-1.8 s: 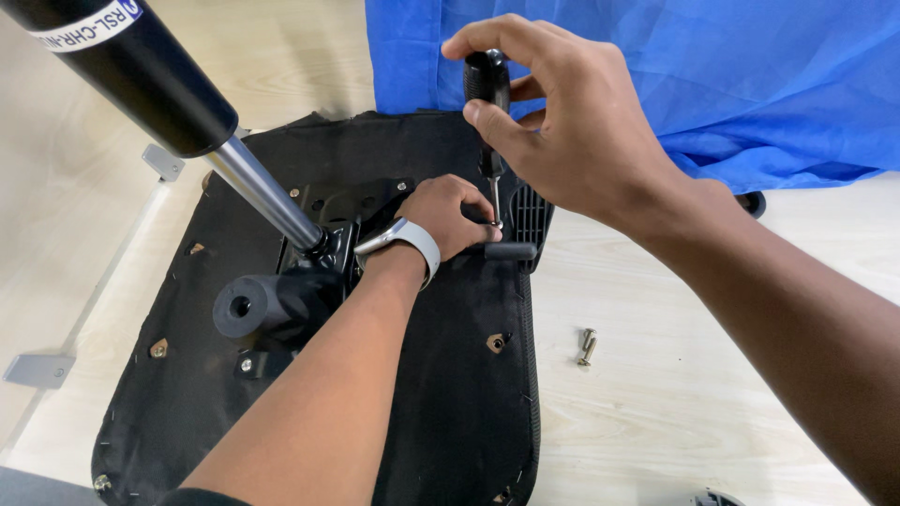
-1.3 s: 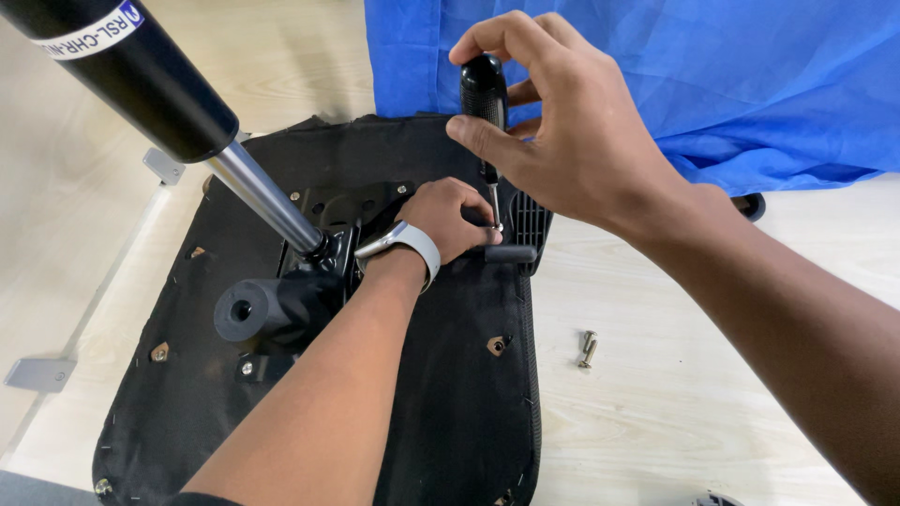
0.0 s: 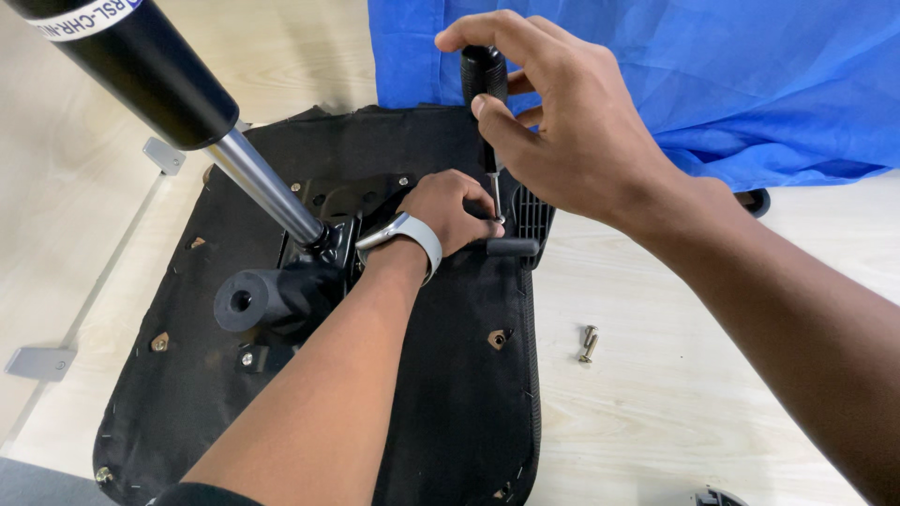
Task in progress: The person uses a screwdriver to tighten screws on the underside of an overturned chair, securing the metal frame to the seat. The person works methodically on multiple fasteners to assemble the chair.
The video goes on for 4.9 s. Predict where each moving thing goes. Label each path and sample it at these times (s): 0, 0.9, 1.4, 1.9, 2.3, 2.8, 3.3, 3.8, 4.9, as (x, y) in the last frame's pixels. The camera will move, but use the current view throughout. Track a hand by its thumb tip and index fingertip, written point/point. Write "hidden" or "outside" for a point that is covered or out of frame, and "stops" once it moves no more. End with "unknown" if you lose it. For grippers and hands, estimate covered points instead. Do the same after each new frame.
right hand: (482, 97)/(449, 44) (493, 105)/(462, 41) (465, 119)/(455, 52) (499, 100)/(455, 44) (469, 105)/(459, 51) (496, 112)/(466, 64) (470, 125)/(464, 45) (516, 100)/(475, 48) (490, 115)/(473, 54)

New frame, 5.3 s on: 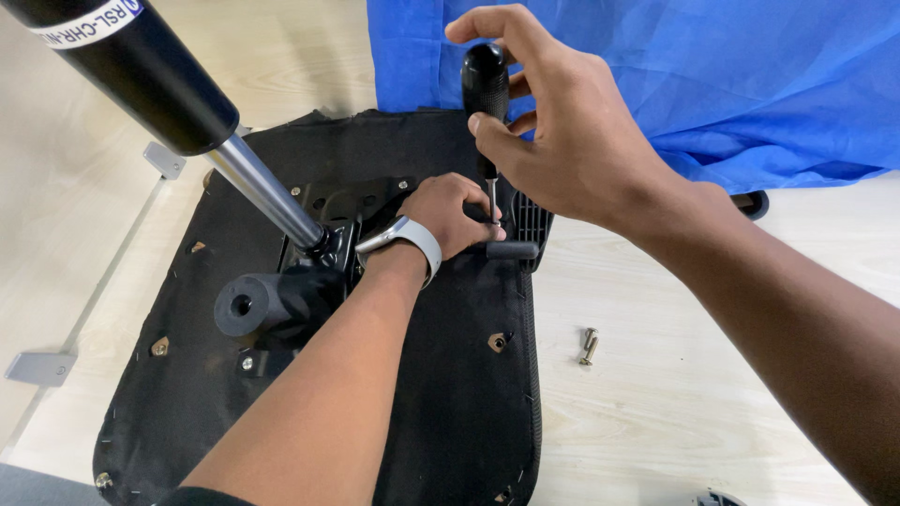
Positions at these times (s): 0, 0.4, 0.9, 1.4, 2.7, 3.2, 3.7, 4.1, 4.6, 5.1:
black-handled screwdriver: (487, 134) (488, 133) (479, 142) (482, 140) hidden (748, 158) (750, 252) (736, 260) (721, 255) (711, 239)
short silver screw: (496, 224) (497, 226) (500, 228) (494, 227) (523, 143) (670, 208) (587, 343) hidden hidden hidden
left hand: (500, 239)/(494, 223) (501, 238)/(493, 225) (500, 243)/(492, 229) (495, 239)/(496, 221) (524, 150)/(521, 133) (671, 220)/(665, 194) (585, 341)/(584, 331) (571, 356)/(563, 357) (590, 344)/(579, 341) (590, 329)/(578, 334)
right hand: (481, 115)/(461, 33) (494, 119)/(457, 60) (465, 130)/(435, 57) (469, 134)/(458, 76) unknown

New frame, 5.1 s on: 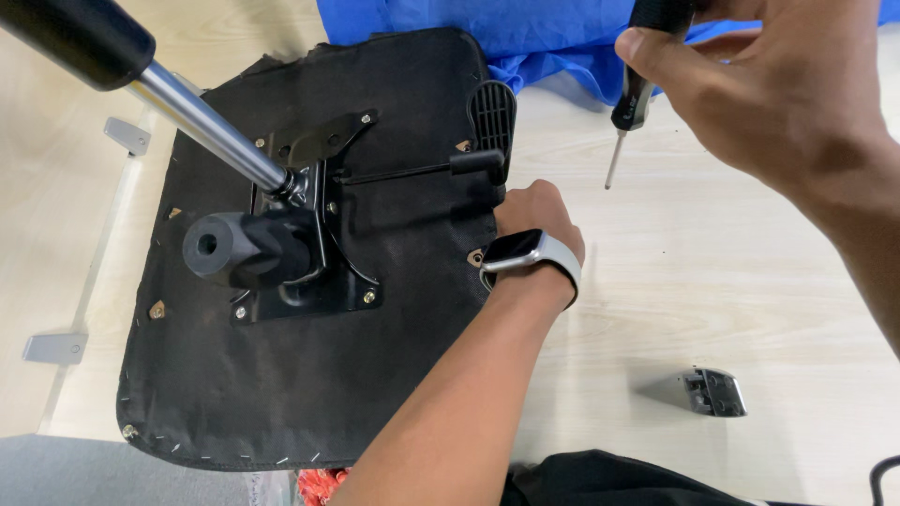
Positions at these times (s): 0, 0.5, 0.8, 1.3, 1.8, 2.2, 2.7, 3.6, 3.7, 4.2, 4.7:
black-handled screwdriver: (638, 87) (619, 58) (587, 41) (534, 25) outside outside outside outside (487, 20) (485, 77) (483, 140)
left hand: (559, 224)/(549, 232) (526, 106)/(531, 118) (455, 105)/(464, 113) (403, 119)/(413, 124) (390, 101)/(400, 113) (390, 98)/(394, 106) (392, 126)/(381, 112) (382, 134)/(388, 118) (372, 147)/(379, 135) (349, 211)/(359, 201) (322, 237)/(322, 222)
right hand: (650, 44)/(663, 40) (619, 15)/(631, 23) (594, 1)/(608, 16) outside/(579, 7) outside outside outside outside outside/(542, 11) unknown

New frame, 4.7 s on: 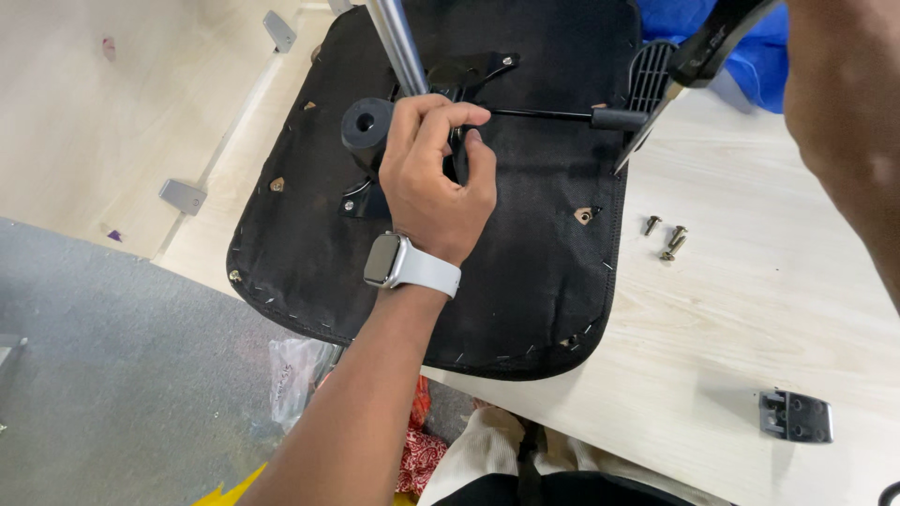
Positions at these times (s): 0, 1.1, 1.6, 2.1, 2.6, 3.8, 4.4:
black-handled screwdriver: (707, 49) (230, 88) (130, 77) (125, 77) (82, 90) (87, 175) (83, 175)
brass-coloured screw: (233, 275) (233, 275) (233, 275) (233, 275) (233, 275) (233, 275) (240, 256)
left hand: (470, 135)/(479, 117) (191, 161)/(189, 156) (149, 173)/(148, 163) (192, 181)/(194, 173) (229, 188)/(241, 187) (245, 275)/(253, 265) (254, 276)/(265, 263)
right hand: outside/(724, 23) (232, 54)/(255, 54) (144, 71)/(124, 34) (119, 60)/outside (78, 89)/(52, 10) (91, 194)/(77, 142) (91, 199)/(68, 145)

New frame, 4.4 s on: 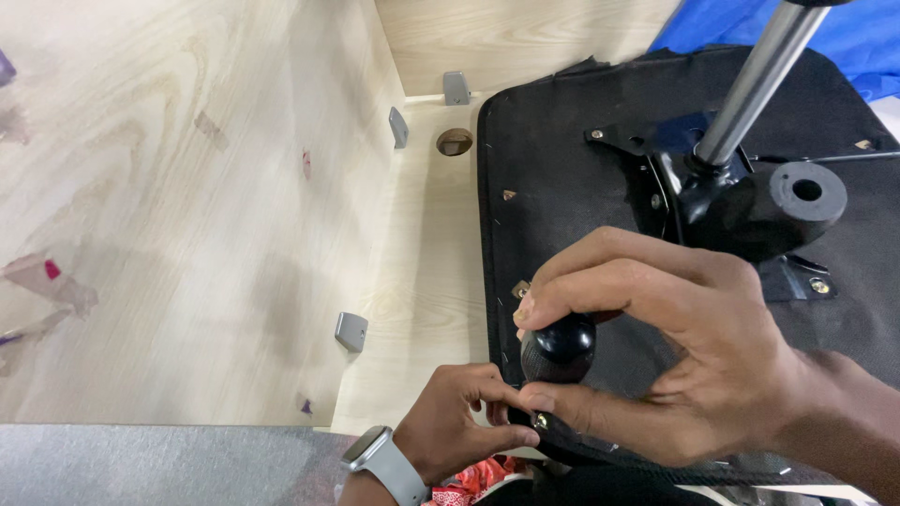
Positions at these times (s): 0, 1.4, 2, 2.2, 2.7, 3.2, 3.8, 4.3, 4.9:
black-handled screwdriver: (554, 361) (563, 366) (561, 368) (567, 357) (564, 358) (562, 363) (535, 393) (532, 424) (517, 392)
left hand: (536, 443)/(532, 419) (531, 431)/(528, 412) (533, 437)/(526, 419) (533, 437)/(526, 418) (536, 444)/(529, 420) (539, 441)/(534, 419) (535, 441)/(535, 417) (547, 433)/(535, 409) (543, 442)/(524, 398)
right hand: (543, 397)/(537, 315) (542, 395)/(545, 315) (552, 397)/(540, 322) (556, 383)/(543, 301) (554, 384)/(542, 305) (556, 391)/(540, 313) (536, 427)/(498, 347) (540, 501)/(469, 420) (532, 448)/(463, 386)

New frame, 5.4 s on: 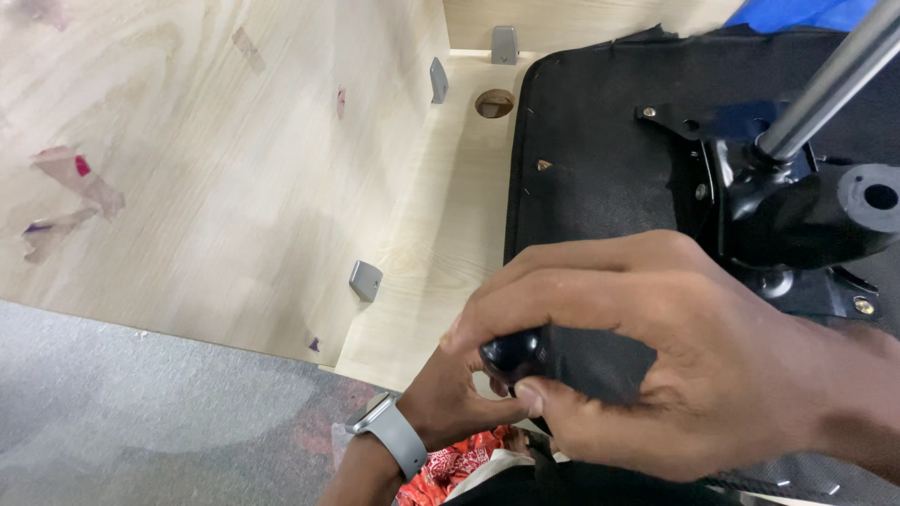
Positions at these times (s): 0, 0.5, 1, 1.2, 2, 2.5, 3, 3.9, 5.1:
black-handled screwdriver: (517, 360) (520, 366) (520, 367) (514, 362) (510, 344) (512, 336) (505, 338) (504, 343) (504, 366)
left hand: (537, 405)/(533, 354) (531, 412)/(526, 363) (539, 420)/(523, 384) (531, 412)/(522, 383) (530, 426)/(519, 382) (524, 413)/(523, 400) (529, 417)/(523, 395) (529, 418)/(518, 398) (546, 417)/(541, 338)
right hand: (535, 405)/(463, 337) (513, 412)/(460, 351) (507, 433)/(464, 366) (506, 407)/(461, 364) (510, 411)/(471, 352) (494, 383)/(472, 314) (537, 368)/(460, 316) (498, 395)/(464, 323) (497, 413)/(446, 347)

